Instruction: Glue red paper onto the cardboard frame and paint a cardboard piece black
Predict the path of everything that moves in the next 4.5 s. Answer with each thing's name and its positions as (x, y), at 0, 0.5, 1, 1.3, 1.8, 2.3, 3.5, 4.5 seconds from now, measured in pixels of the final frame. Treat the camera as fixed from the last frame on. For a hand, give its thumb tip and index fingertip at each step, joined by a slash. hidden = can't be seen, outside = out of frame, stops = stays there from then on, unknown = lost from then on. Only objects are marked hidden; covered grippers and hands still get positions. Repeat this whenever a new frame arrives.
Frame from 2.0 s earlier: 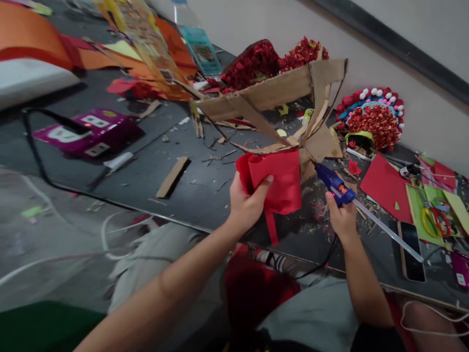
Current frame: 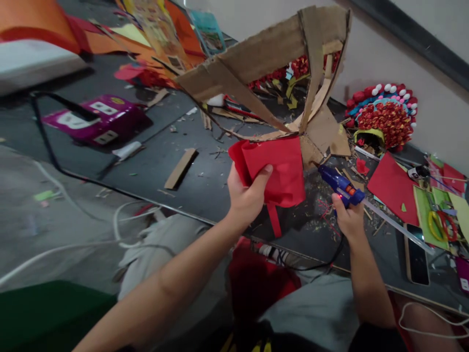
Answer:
cardboard strip frame: (284, 83) (275, 69) (283, 78) (287, 83) (275, 72) (263, 62) hidden (282, 123)
blue hot glue gun: (341, 185) (346, 184) (345, 190) (336, 190) (335, 189) (355, 182) (347, 180) (333, 213)
right hand: (334, 194)/(334, 196) (335, 195)/(336, 195) (334, 198)/(335, 195) (327, 200)/(328, 198) (326, 200)/(328, 203) (343, 192)/(341, 189) (340, 188)/(344, 182) (299, 199)/(294, 196)

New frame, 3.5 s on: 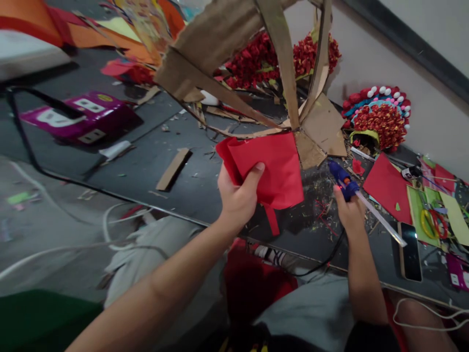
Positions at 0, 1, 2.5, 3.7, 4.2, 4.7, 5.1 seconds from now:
red paper sheet: hidden (272, 172) (319, 154) (321, 158) (332, 188) (330, 149) (337, 193)
cardboard strip frame: hidden (281, 125) (263, 128) (284, 129) (313, 153) (287, 135) (326, 169)
blue hot glue gun: (344, 181) (338, 191) stops
right hand: (336, 188)/(340, 182) (296, 199)/(291, 197) (299, 179)/(305, 157) (314, 162)/(332, 135) (374, 125)/(394, 117) (303, 188)/(319, 157) unknown

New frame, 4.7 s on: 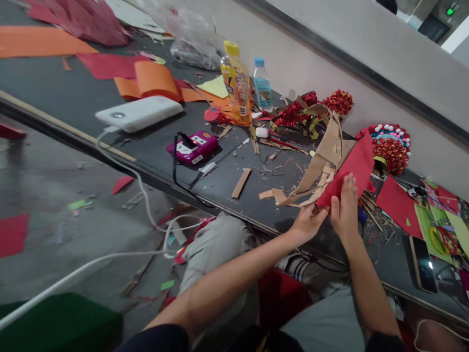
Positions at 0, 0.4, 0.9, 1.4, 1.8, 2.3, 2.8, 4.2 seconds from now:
red paper sheet: (352, 171) (358, 203) (347, 182) (342, 190) (352, 175) (345, 181) (334, 180) (312, 166)
cardboard strip frame: (324, 161) (353, 184) (319, 159) (332, 156) (323, 144) (310, 149) (287, 144) (278, 150)
left hand: (332, 207)/(322, 216) (340, 227)/(335, 227) (331, 204)/(321, 217) (327, 207)/(312, 217) (322, 197)/(307, 209) (317, 205)/(299, 217) (307, 201)/(297, 206) (298, 187)/(297, 189)

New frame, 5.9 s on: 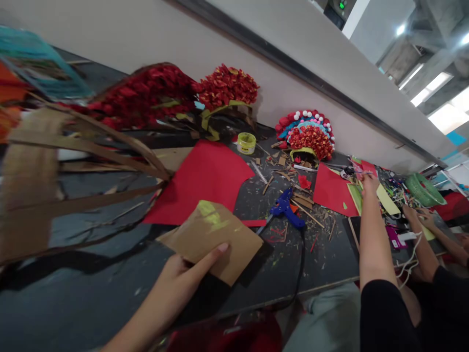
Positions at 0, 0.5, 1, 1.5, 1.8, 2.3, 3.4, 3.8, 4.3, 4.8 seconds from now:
small cardboard piece with yellow patch: (232, 245) (228, 245) (256, 245) (259, 252) (261, 254) (262, 250) (262, 250) (259, 243) (260, 244) (259, 248)
blue paintbrush: hidden (373, 172) (337, 208) (320, 231) (288, 256) (289, 257) (299, 250) (295, 263) (300, 256) (304, 255)
right hand: (362, 164)/(365, 162) (384, 167)/(381, 169) (348, 208)/(347, 205) (326, 233)/(326, 231) (302, 260)/(295, 263) (306, 259)/(296, 267) (310, 252)/(307, 260) (309, 263)/(306, 271) (313, 255)/(313, 261) (315, 254)/(317, 260)

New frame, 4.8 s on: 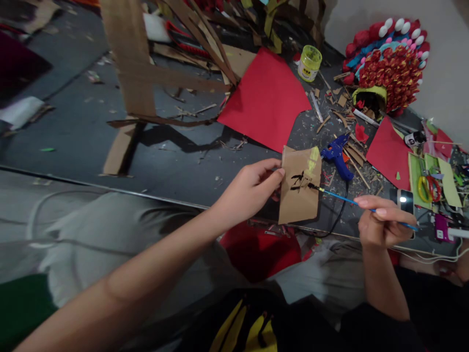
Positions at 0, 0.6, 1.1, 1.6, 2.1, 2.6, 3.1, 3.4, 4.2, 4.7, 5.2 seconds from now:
small cardboard piece with yellow patch: (300, 185) (300, 184) (298, 176) (299, 174) (300, 174) (298, 171) (299, 174) (299, 174) (297, 172) (299, 183) (298, 179)
blue paintbrush: (361, 204) (374, 200) (379, 188) (354, 196) (355, 194) (352, 199) (353, 195) (356, 196) (385, 193) (361, 187) (355, 188)
left hand: (289, 173)/(289, 180) (286, 172)/(286, 181) (285, 169)/(286, 171) (283, 168)/(283, 160) (282, 167)/(282, 160) (278, 164)/(279, 157) (279, 166)/(281, 160) (279, 167)/(281, 159) (276, 165)/(279, 157) (283, 175)/(287, 166) (280, 168)/(281, 162)
right hand: (374, 209)/(379, 215) (384, 204)/(388, 211) (406, 196)/(408, 191) (376, 200)/(383, 198) (377, 196)/(383, 194) (378, 198)/(382, 198) (379, 196)/(383, 196) (382, 196)/(387, 194) (413, 192)/(417, 194) (386, 188)/(392, 187) (381, 187)/(385, 188)

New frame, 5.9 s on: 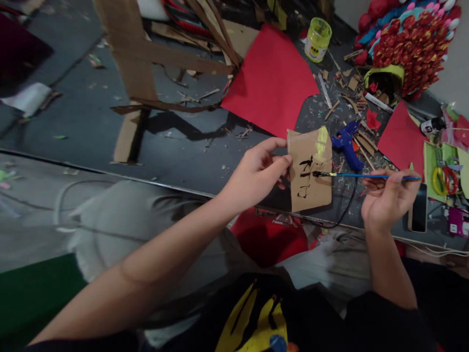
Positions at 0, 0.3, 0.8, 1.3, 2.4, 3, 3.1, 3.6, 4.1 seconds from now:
small cardboard piece with yellow patch: (310, 170) (311, 171) (315, 179) (314, 178) (314, 178) (314, 177) (313, 179) (315, 181) (309, 167)
blue paintbrush: (366, 176) (367, 172) (354, 166) (356, 166) (373, 182) (372, 187) (372, 187) (381, 190) (370, 205)
left hand: (292, 159)/(296, 151) (293, 160)/(297, 152) (299, 167)/(303, 158) (297, 164)/(305, 157) (300, 170)/(305, 158) (301, 171)/(305, 161) (302, 172)/(305, 162) (303, 174)/(305, 163) (291, 158)/(295, 150)
right hand: (398, 174)/(398, 176) (400, 172)/(399, 175) (381, 167)/(381, 171) (377, 166)/(384, 171) (400, 188)/(409, 192) (390, 197)/(402, 198) (384, 195)/(401, 197) (364, 189)/(373, 185) (347, 204)/(360, 201)

